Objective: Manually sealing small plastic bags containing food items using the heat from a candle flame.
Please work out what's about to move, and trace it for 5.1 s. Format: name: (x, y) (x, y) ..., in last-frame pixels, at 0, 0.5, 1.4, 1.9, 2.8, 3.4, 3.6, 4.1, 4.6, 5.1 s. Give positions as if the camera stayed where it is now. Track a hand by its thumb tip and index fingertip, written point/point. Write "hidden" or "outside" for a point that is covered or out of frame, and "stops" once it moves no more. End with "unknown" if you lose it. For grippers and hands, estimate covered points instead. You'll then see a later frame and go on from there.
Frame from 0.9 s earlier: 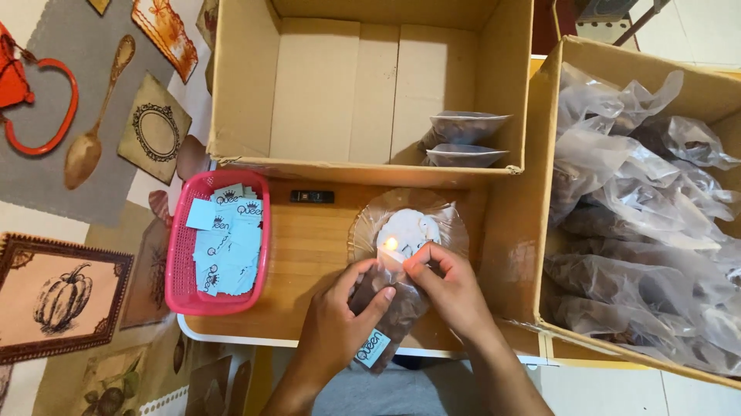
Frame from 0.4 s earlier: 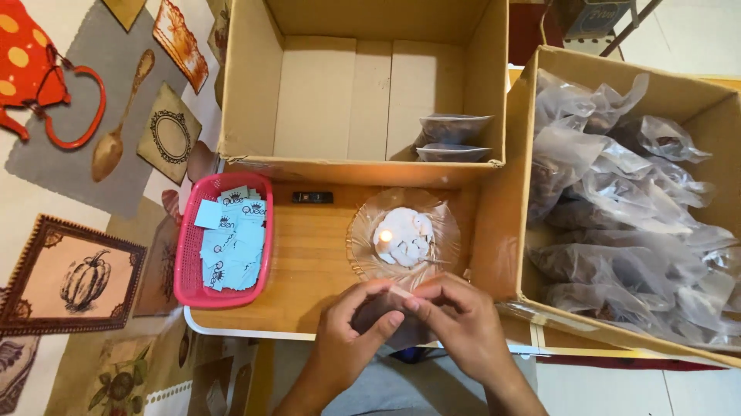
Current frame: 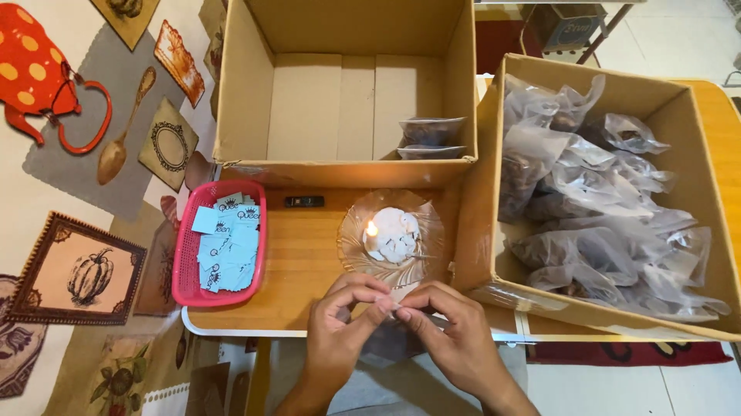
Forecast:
small plastic food bag with blue Queen label: (391, 329) (394, 340) (388, 333) (370, 313) (376, 307) (351, 279) (353, 276) (359, 276) (365, 277) (351, 275)
left hand: (389, 302)/(393, 308) (394, 306)/(398, 310) (388, 304)/(388, 309) (345, 287)/(358, 286) (344, 271)/(349, 268) (335, 229)/(341, 239) (336, 227)/(341, 235) (341, 224)/(344, 234) (343, 226)/(347, 235) (327, 227)/(331, 237)
right hand: (399, 311)/(398, 316) (404, 315)/(404, 319) (399, 311)/(400, 318) (401, 306)/(401, 304) (397, 266)/(396, 274) (381, 235)/(380, 247) (392, 234)/(390, 246) (401, 232)/(398, 241) (406, 232)/(402, 243) (390, 226)/(386, 239)

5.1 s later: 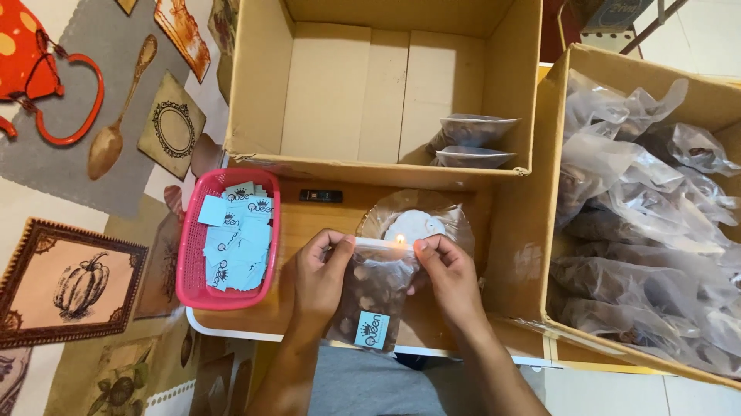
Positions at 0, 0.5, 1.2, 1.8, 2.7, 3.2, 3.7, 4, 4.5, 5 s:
small plastic food bag with blue Queen label: (375, 295) (398, 302) (405, 353) (411, 388) (398, 382) (391, 375) (382, 376) (364, 411) outside (458, 292)
left hand: (350, 239)/(354, 250) (378, 245)/(380, 257) (383, 326)/(386, 332) (412, 372)/(416, 370) (373, 364)/(374, 367) (355, 356)/(365, 354) (333, 343)/(344, 342) (339, 343)/(351, 351) (439, 369)/(426, 377) (444, 303)/(439, 266)
right hand: (421, 241)/(415, 256) (451, 250)/(443, 260) (434, 329)/(431, 334) (420, 382)/(416, 370) (438, 382)/(435, 378) (446, 378)/(442, 371) (449, 389)/(447, 386) (460, 410)/(464, 410) outside (505, 267)/(512, 252)

